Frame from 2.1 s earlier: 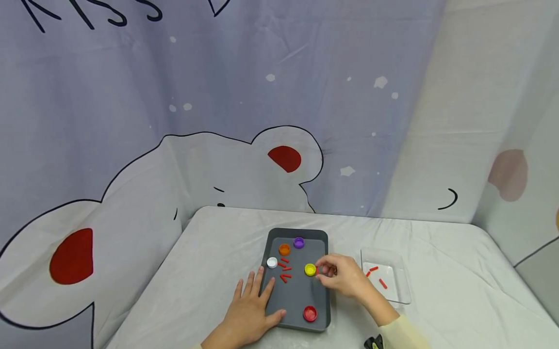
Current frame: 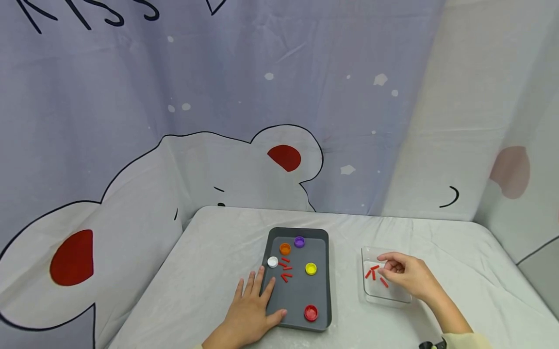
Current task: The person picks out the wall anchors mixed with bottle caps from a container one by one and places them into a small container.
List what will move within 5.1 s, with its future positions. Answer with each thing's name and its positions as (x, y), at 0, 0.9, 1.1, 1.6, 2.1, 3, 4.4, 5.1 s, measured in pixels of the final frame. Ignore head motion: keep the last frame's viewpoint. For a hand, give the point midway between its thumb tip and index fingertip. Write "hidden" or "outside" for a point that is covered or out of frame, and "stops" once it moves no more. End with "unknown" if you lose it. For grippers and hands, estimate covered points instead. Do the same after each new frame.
right hand: (374, 264) (330, 262) (318, 264) (298, 269) (284, 275) (280, 278) (280, 282) (286, 275)

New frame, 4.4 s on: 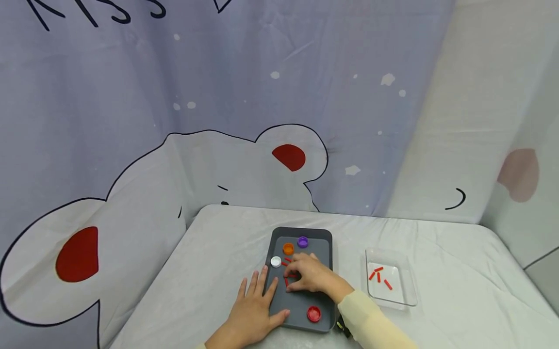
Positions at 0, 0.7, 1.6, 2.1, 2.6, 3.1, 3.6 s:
red wall anchor: (286, 282) (292, 275) (341, 263) (366, 264) (388, 265) (399, 266) (386, 275)
right hand: (283, 282) (289, 276) (336, 263) (361, 264) (383, 265) (394, 266) (384, 264)

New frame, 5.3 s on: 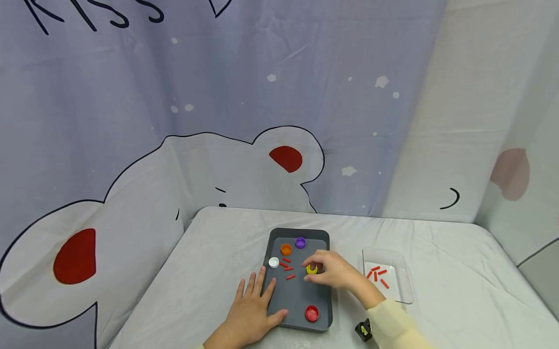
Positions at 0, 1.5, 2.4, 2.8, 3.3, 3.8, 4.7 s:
right hand: (301, 271) (292, 281) (287, 278) (288, 278) (288, 278) (289, 278) (291, 268)

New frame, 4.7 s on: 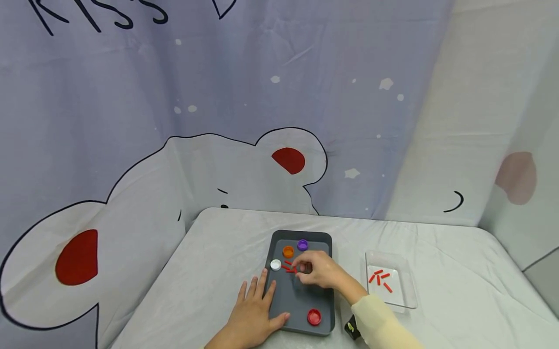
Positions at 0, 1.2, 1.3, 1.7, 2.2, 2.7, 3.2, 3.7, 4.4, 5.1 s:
red wall anchor: (295, 269) (354, 260) (359, 260) (377, 260) (393, 264) (392, 279) stops
right hand: (294, 271) (350, 260) (355, 260) (373, 263) (389, 264) (396, 264) (368, 260) (334, 256) (304, 260) (291, 261)

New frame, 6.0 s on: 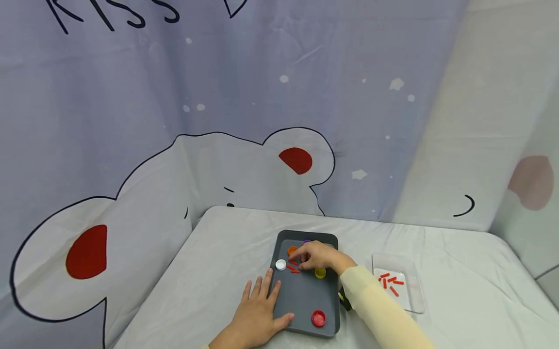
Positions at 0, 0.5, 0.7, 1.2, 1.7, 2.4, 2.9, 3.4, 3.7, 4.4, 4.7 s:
red wall anchor: (293, 263) (293, 263) (293, 263) (295, 265) (295, 266) (295, 266) (297, 265) (299, 260) (306, 250) (340, 249) (358, 251)
right hand: (292, 262) (290, 262) (290, 262) (292, 263) (292, 264) (292, 264) (294, 266) (294, 260) (302, 252) (336, 250) (353, 252)

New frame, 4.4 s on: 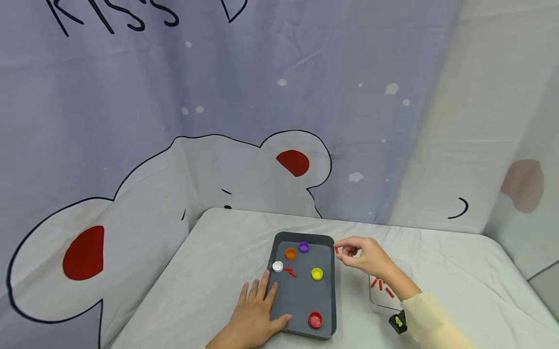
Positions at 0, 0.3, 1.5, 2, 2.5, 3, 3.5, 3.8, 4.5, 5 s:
red wall anchor: (336, 250) (354, 252) (386, 298) (386, 298) (386, 298) hidden hidden hidden hidden hidden
right hand: (332, 251) (349, 253) (388, 271) (364, 267) (332, 264) (312, 263) (297, 267) (293, 269) (289, 273) (288, 274)

